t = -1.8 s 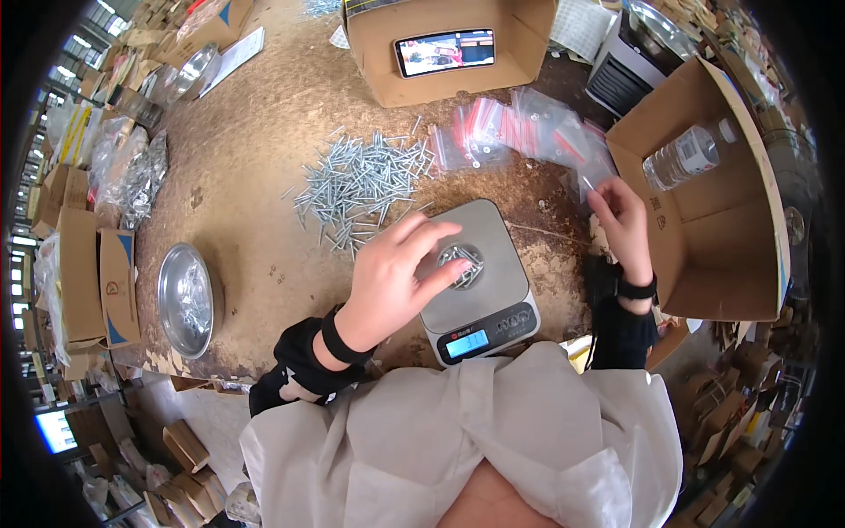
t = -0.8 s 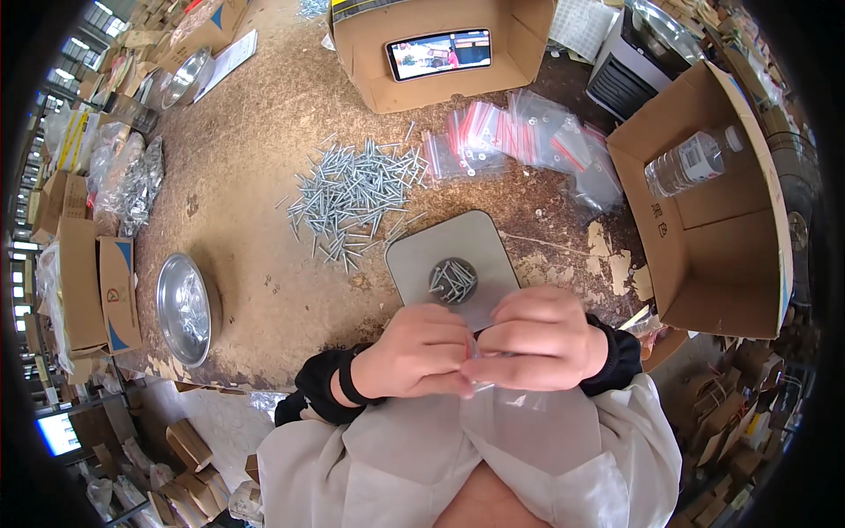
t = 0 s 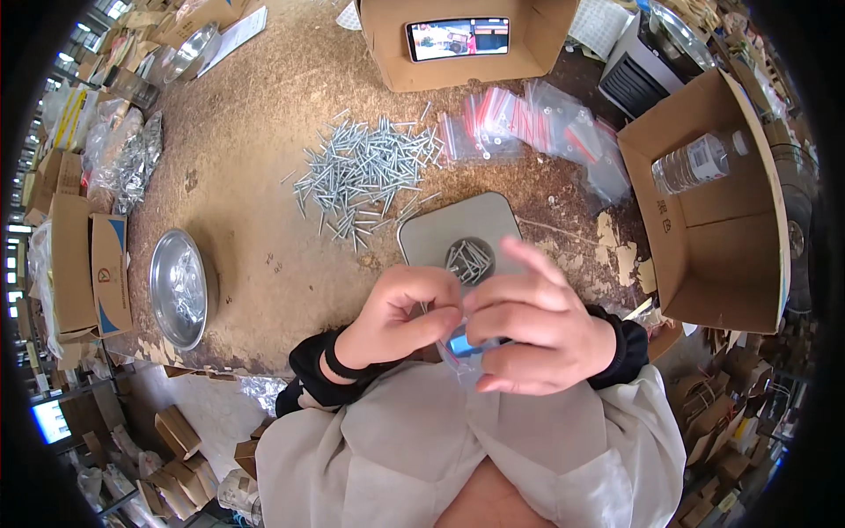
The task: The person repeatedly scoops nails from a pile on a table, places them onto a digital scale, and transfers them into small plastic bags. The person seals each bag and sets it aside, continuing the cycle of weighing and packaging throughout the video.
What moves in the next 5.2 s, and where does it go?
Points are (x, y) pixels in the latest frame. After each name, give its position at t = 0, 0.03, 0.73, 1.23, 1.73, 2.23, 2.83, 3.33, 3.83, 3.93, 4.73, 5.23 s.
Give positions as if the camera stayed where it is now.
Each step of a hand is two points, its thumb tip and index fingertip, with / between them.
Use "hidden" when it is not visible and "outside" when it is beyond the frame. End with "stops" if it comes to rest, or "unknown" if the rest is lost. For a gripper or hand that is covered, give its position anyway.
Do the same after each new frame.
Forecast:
small clear plastic cup: (470, 260) (470, 260) (470, 263) (487, 309) (538, 268) (515, 265) (493, 263) (493, 263) (493, 263) (493, 263) (494, 255) (498, 250)
small clear zip bag: (463, 351) (462, 352) (410, 281) (465, 294) (470, 295) (477, 316) (486, 345) (477, 348) (159, 297) (185, 296) stops
bunch of silver nails: (469, 260) (469, 260) (470, 264) (470, 305) (466, 297) hidden hidden (467, 347) hidden hidden hidden hidden
left hand: (454, 320)/(446, 328) (451, 321)/(445, 328) (438, 285)/(422, 254) (497, 314)/(488, 272) (492, 315)/(492, 291) (482, 354)/(524, 331) (480, 354)/(469, 353) (439, 348)/(452, 350) (148, 300)/(152, 285) (175, 285)/(174, 277) (373, 182)/(381, 138) (364, 162)/(368, 145)
right hand: (474, 381)/(499, 355) (473, 381)/(500, 357) (480, 290)/(447, 230) (474, 326)/(461, 246) (518, 299)/(533, 204) (480, 323)/(480, 299) (486, 345)/(494, 345) (502, 366)/(515, 357) (525, 288)/(530, 241) (517, 281)/(525, 222) (503, 280)/(493, 223) (504, 279)/(498, 223)

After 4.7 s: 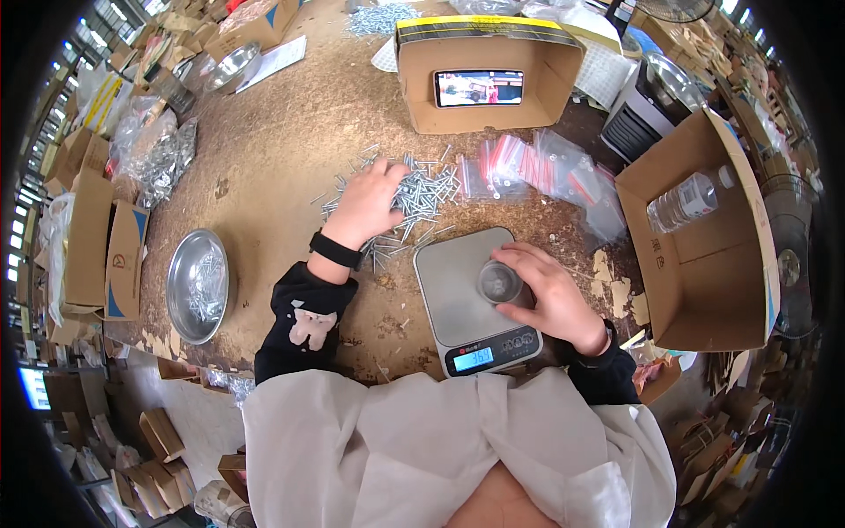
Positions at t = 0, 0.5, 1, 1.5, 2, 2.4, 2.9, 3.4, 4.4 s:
small clear plastic cup: (499, 281) (502, 277) (497, 278) (478, 295) (476, 285) stops
small clear zip bag: hidden hidden hidden hidden (600, 222) (600, 222) (591, 217) (521, 298) (454, 344)
bunch of silver nails: hidden (391, 185) (416, 192) (472, 296) (475, 285) stops
left hand: (394, 212)/(405, 173) (387, 193)/(392, 178) (413, 204)/(428, 186) (467, 316)/(488, 287) (413, 247)/(420, 229) (368, 216)/(375, 203) (392, 222)/(387, 150) (493, 319)/(499, 220) (443, 312)/(463, 330)
right hand: (506, 306)/(500, 252) (507, 304)/(504, 252) (500, 306)/(501, 248) (477, 314)/(481, 263) (537, 264)/(557, 210) (571, 261)/(588, 224) (578, 257)/(598, 211) (566, 400)/(544, 316) (462, 343)/(464, 316)

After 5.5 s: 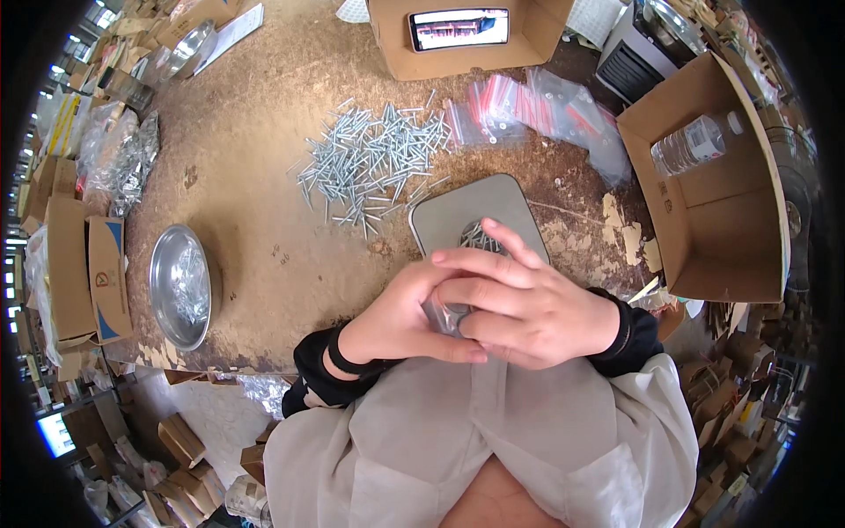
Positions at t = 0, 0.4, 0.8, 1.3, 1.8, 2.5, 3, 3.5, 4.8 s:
small clear plastic cup: (483, 240) (483, 240) (512, 268) (525, 238) (503, 285) (512, 229) (501, 234) stops
small clear zip bag: (449, 314) (422, 259) (459, 275) (442, 264) (447, 271) (454, 281) (483, 314) (501, 321) (150, 288)
bunch of silver nails: (481, 240) (481, 240) (493, 270) (513, 241) (491, 257) (457, 281) (478, 300) (500, 319) hidden
left hand: (484, 361)/(497, 281) (463, 269)/(440, 238) (484, 284)/(478, 259) (478, 272)/(469, 245) (517, 313)/(516, 259) (480, 289)/(492, 276) (505, 305)/(501, 262) (480, 319)/(475, 320) (152, 315)/(163, 302)
right hand: (475, 343)/(473, 324) (499, 282)/(474, 207) (509, 297)/(493, 203) (529, 276)/(512, 199) (479, 316)/(480, 236) (517, 253)/(524, 197) (512, 314)/(512, 304) (518, 319)/(519, 315) (540, 321)/(558, 311)

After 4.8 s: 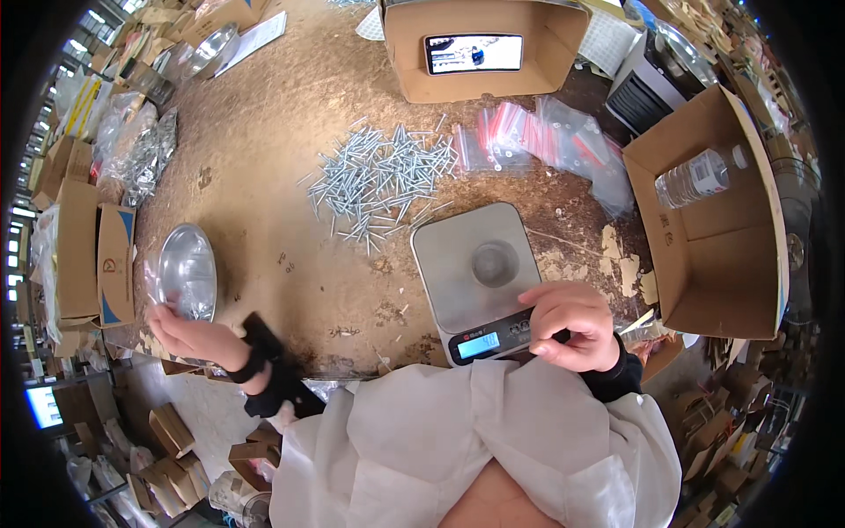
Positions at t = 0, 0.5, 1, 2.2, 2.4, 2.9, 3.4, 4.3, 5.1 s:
small clear zip bag: (158, 286) (192, 295) (192, 295) (192, 295) (192, 295) hidden hidden hidden hidden
bunch of silver nails: hidden hidden hidden (500, 255) (491, 265) (480, 269) stops
left hand: (158, 310)/(169, 299) (267, 216)/(267, 203) (411, 183)/(404, 147) (475, 272)/(497, 250) (482, 267)/(490, 250) (448, 228)/(432, 225) (416, 197)/(398, 199) (405, 211)/(396, 204) (412, 226)/(409, 218)
right hand: (525, 348)/(544, 341) (524, 284)/(533, 262) (503, 293)/(494, 230) (478, 284)/(481, 210) (483, 288)/(481, 220) (485, 296)/(479, 224) (557, 282)/(560, 264) (571, 226)/(577, 191) (590, 220)/(596, 182)

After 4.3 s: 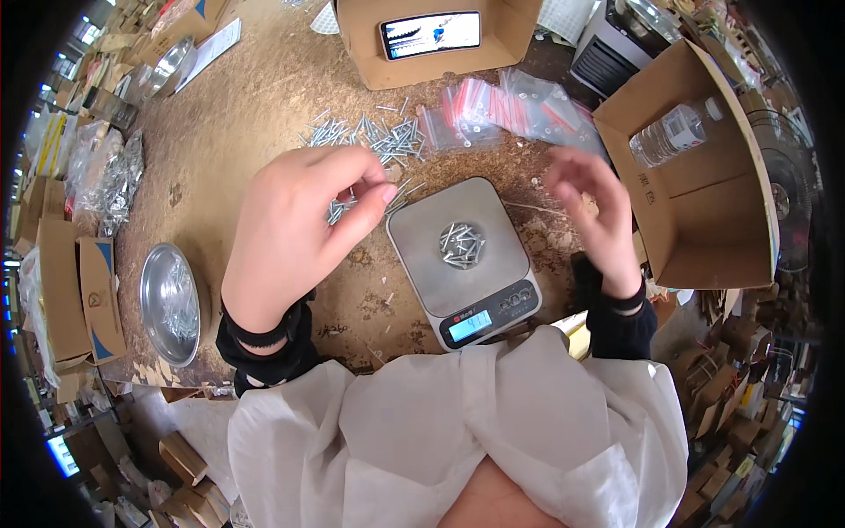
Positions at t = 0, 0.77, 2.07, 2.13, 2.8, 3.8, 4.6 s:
small clear zip bag: hidden (574, 162) (485, 342) (499, 339) (478, 320) (461, 318) (402, 259)
left hand: (377, 192)/(367, 187) (387, 208)/(383, 201) (480, 320)/(460, 309) (486, 325)/(468, 313) (481, 305)/(475, 301) (458, 309)/(461, 310) (440, 268)/(430, 236)
right hand: (551, 193)/(553, 157) (568, 188)/(571, 150) (535, 291)/(511, 261) (513, 313)/(490, 286) (488, 308)/(451, 285) (470, 319)/(461, 296) (486, 285)/(441, 210)

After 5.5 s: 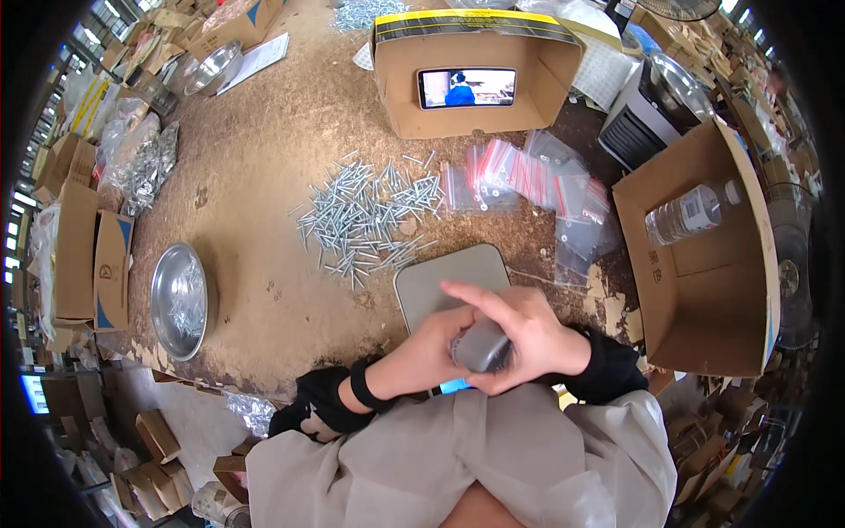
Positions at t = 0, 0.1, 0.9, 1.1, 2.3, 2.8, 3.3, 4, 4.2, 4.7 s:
small clear plastic cup: (483, 346) (486, 351) (491, 285) (486, 289) stops
small clear zip bag: (459, 348) (461, 356) (445, 337) (438, 332) (473, 352) (476, 358) (464, 358) (186, 304) (188, 320) (188, 320)
bunch of silver nails: hidden hidden (446, 338) (442, 337) (472, 356) (466, 356) (460, 356) hidden hidden hidden
left hand: (486, 373)/(496, 322) (493, 377)/(499, 331) (477, 357)/(473, 335) (474, 355)/(460, 327) (458, 368)/(449, 363) (475, 383)/(478, 376) (444, 367)/(436, 363) (187, 297)/(177, 287) (308, 258)/(291, 228) (407, 217)/(401, 191)
right hand: (473, 373)/(448, 281) (473, 383)/(451, 291) (496, 318)/(480, 248) (488, 322)/(468, 264) (486, 370)/(485, 354) (480, 376)/(484, 372) (489, 366)/(500, 363) (490, 307)/(496, 290) (481, 322)/(471, 265) (481, 320)/(466, 267)

